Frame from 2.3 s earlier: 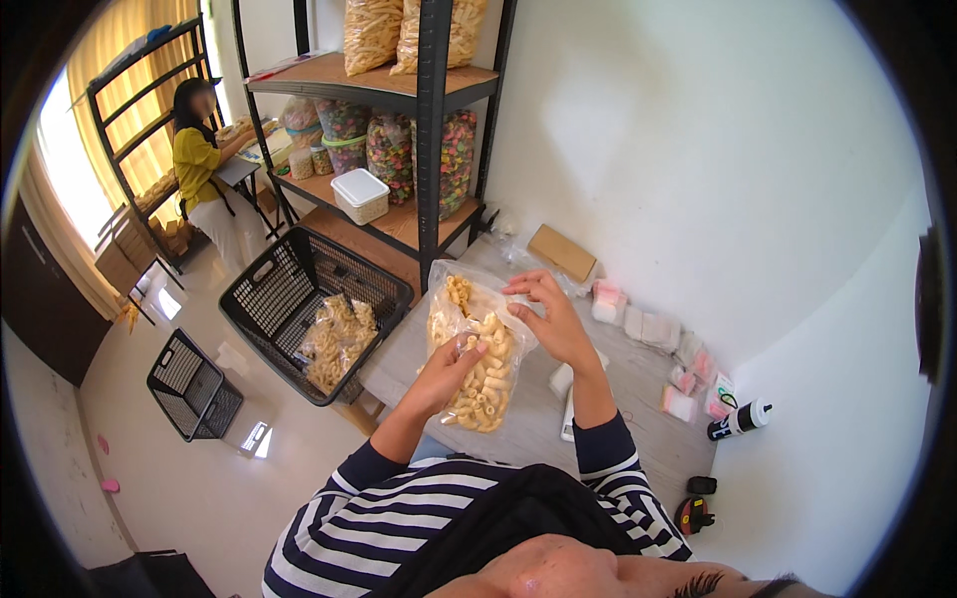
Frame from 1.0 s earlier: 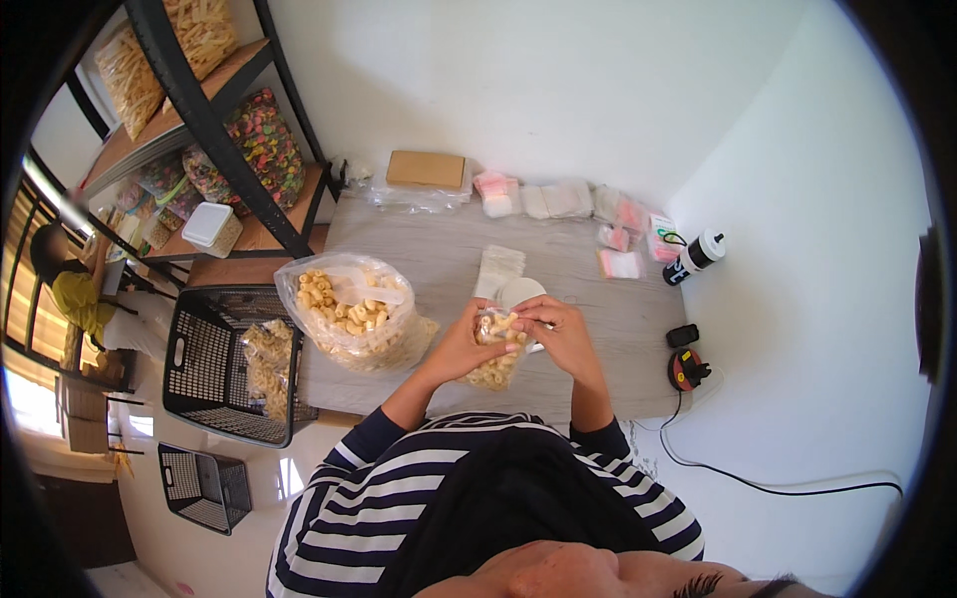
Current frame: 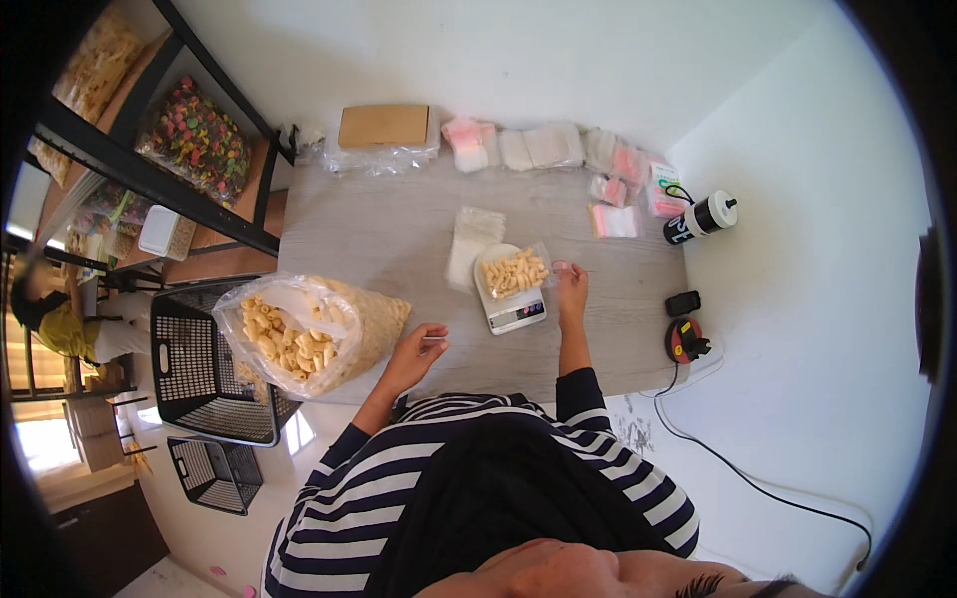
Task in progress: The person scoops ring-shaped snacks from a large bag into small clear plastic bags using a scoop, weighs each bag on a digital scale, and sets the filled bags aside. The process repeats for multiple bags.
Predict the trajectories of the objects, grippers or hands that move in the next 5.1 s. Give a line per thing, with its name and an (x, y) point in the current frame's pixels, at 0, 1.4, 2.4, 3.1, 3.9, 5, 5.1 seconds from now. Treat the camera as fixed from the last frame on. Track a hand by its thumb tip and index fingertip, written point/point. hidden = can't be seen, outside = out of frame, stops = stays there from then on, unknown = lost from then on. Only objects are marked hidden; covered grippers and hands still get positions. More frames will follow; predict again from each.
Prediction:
small clear snack bag: (516, 272) (485, 299) (440, 359) (435, 373) (443, 371) (458, 360) (459, 359)
left hand: (445, 345)/(442, 329) (480, 325)/(460, 277) (434, 344)/(445, 333) (444, 337)/(447, 334) stops
right hand: (561, 263)/(571, 264) (527, 288)/(523, 279) (467, 337)/(465, 311) (458, 339)/(454, 306) (466, 333)/(463, 305) (494, 330)/(499, 305) (495, 330)/(500, 304)

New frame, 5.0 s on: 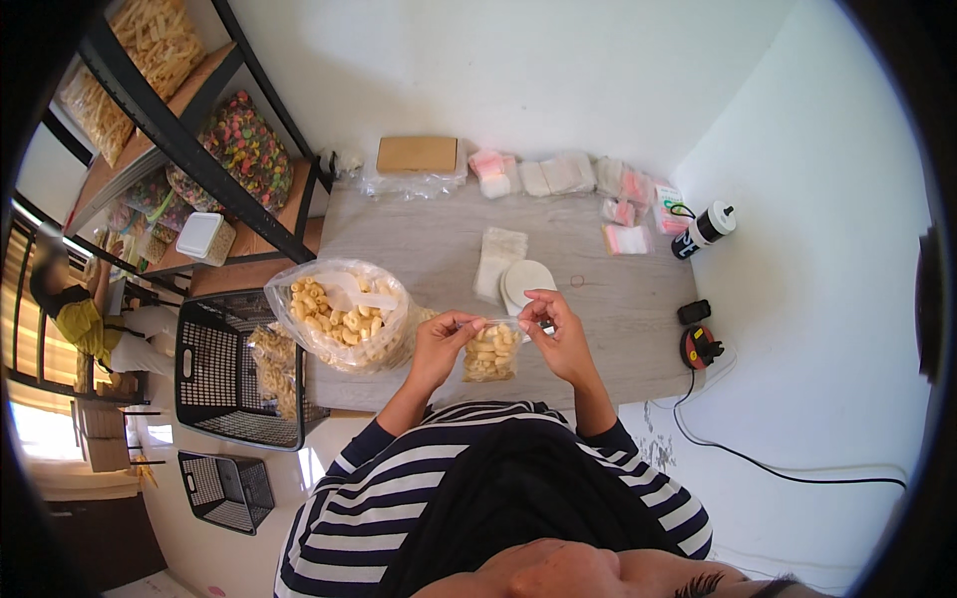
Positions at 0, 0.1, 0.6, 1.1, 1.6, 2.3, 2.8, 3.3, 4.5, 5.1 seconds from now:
small clear snack bag: (490, 351) (491, 351) (491, 355) (492, 353) (494, 351) (498, 357) (498, 355) (495, 356) (397, 379) (259, 375)
left hand: (480, 324)/(482, 322) (481, 324)/(483, 322) (488, 323)/(486, 325) (489, 327)/(490, 323) (490, 333)/(495, 326) (497, 336)/(503, 329) (496, 333)/(500, 331) (494, 334)/(497, 334) (386, 415)/(378, 380) (259, 402)/(242, 386)
right hand: (523, 323)/(528, 299) (524, 323)/(528, 298) (521, 328)/(521, 304) (523, 326)/(523, 302) (518, 331)/(519, 301) (513, 335)/(515, 305) (510, 336)/(512, 313) (505, 337)/(508, 305) (397, 389)/(397, 369) (347, 420)/(342, 402)

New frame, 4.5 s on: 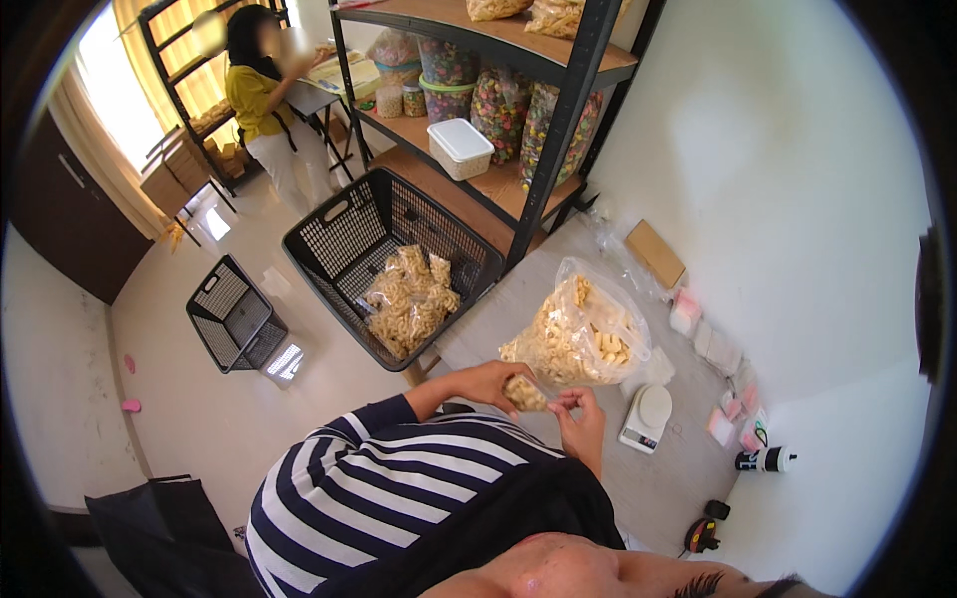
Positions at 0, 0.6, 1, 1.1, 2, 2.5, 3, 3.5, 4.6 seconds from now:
small clear snack bag: (526, 393) (400, 282) (420, 280) (420, 280) (420, 280) hidden hidden hidden hidden
small clear snack bag: hidden hidden hidden hidden (645, 376) (644, 374) (659, 386) (630, 406) (625, 436)
left hand: (518, 414)/(532, 384) (397, 305)/(390, 279) (427, 323)/(428, 295) (447, 336)/(451, 309) (507, 416)/(504, 395) (537, 436)/(538, 418) (587, 423)/(589, 411) (617, 400)/(619, 400) (615, 438)/(622, 431)
right hand: (552, 404)/(564, 391) (495, 394)/(503, 378) (511, 415)/(520, 401) (519, 417)/(528, 405) (611, 406)/(619, 396) (616, 392)/(619, 389) (650, 391)/(653, 390) (599, 444)/(603, 439) (627, 451)/(632, 448)

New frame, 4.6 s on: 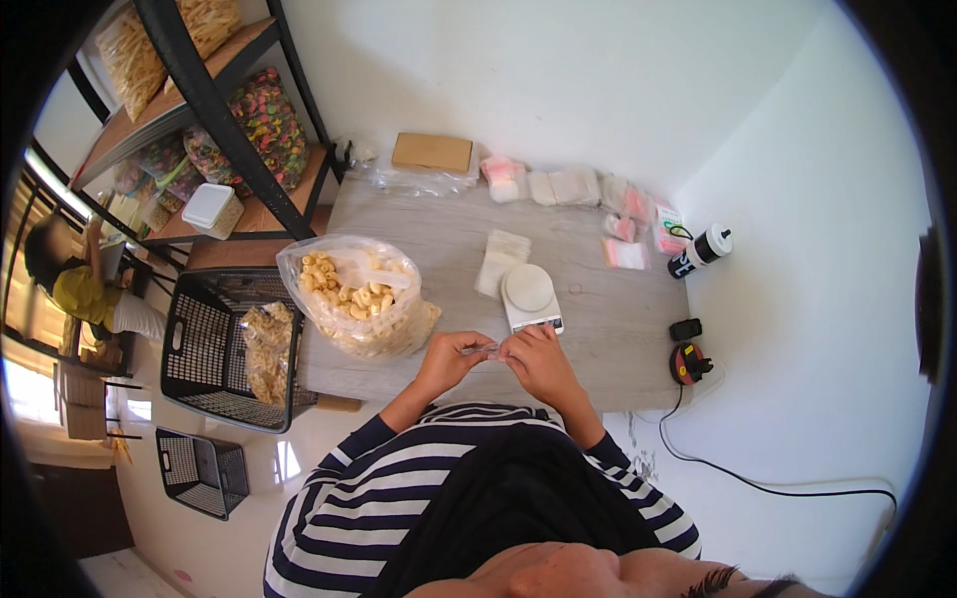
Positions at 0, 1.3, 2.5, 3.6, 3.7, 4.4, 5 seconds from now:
small clear snack bag: (487, 353) (462, 347) (346, 375) (336, 333) (336, 333) (331, 319) (331, 305)
translucent plastic scoop: (363, 271) (363, 271) (363, 271) (362, 280) (358, 280) (384, 279) (376, 267)
left hand: (491, 356)/(494, 344) (479, 386)/(474, 317) (397, 395)/(351, 332) (372, 343)/(327, 305) (371, 342)/(328, 304) (359, 341)/(332, 289) (355, 333)/(343, 272)
right hand: (507, 362)/(509, 357) (485, 344)/(478, 321) (446, 300)/(446, 271) (425, 276)/(424, 268) (425, 277)/(425, 269) (451, 280)/(452, 273) (439, 265)/(439, 255)

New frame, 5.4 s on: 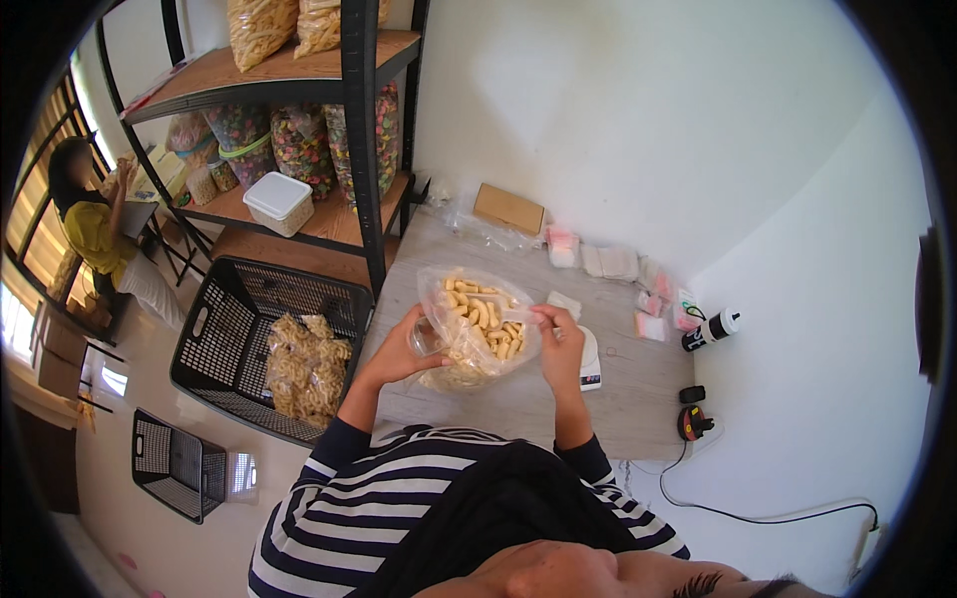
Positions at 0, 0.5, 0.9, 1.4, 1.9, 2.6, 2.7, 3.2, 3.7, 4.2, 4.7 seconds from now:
small clear snack bag: (428, 339) (427, 342) (404, 337) (418, 334) (418, 347) (431, 350) (432, 351) (431, 350) (409, 333) (441, 323) (424, 332)
translucent plastic scoop: (486, 311) (480, 312) (480, 310) (476, 300) (496, 291) (484, 318) (484, 319) (490, 320) (491, 305) (473, 290) (488, 287)
left hand: (451, 363)/(440, 303) (455, 369)/(431, 306) (430, 365)/(408, 303) (449, 363)/(413, 302) (450, 374)/(411, 314) (461, 369)/(426, 319) (462, 368)/(426, 319) (463, 365)/(426, 316) (444, 355)/(406, 294) (462, 345)/(433, 286) (456, 358)/(418, 301)
right hand: (542, 316)/(537, 309) (529, 308)/(522, 302) (544, 296)/(537, 290) (545, 269)/(536, 260) (547, 302)/(539, 287) (537, 330)/(529, 323) (532, 329)/(525, 323) (539, 306)/(530, 302) (549, 283)/(542, 277) (530, 249)/(521, 242) (533, 282)/(522, 267)

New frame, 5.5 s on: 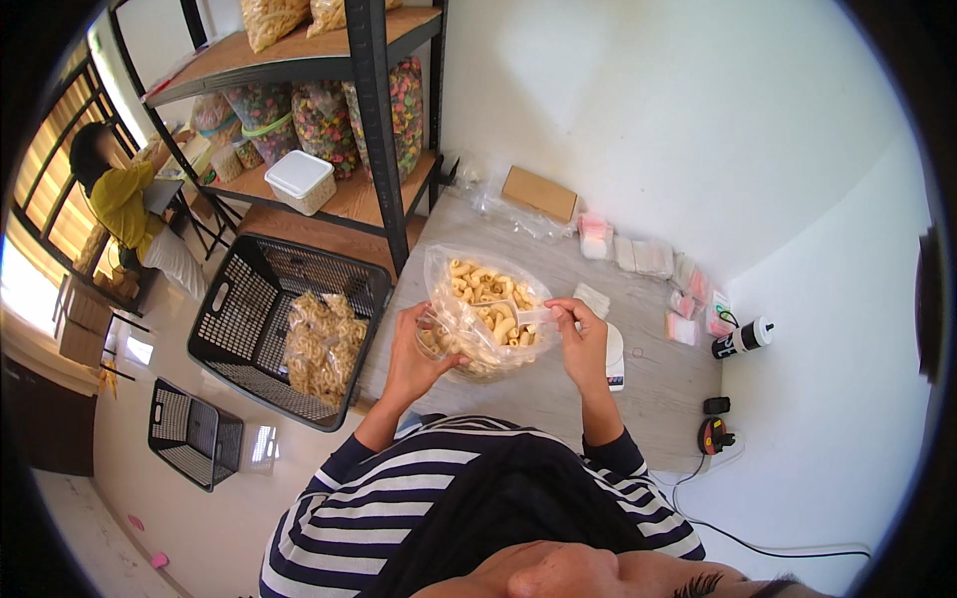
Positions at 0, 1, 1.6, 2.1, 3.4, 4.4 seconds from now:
small clear snack bag: (435, 338) (441, 304) (480, 275) (472, 277) (467, 310) (482, 327)
translucent plastic scoop: (501, 321) (509, 277) (496, 257) (512, 245) hidden hidden
left hand: (469, 362)/(429, 305) (460, 332)/(435, 262) (499, 311)/(475, 245) (501, 309)/(478, 244) (468, 338)/(487, 254) (465, 289)/(485, 280)
right hand: (557, 308)/(549, 304) (573, 234)/(562, 229) (541, 212)/(532, 199) (572, 234)/(565, 220) (510, 302)/(510, 294) (522, 305)/(521, 300)

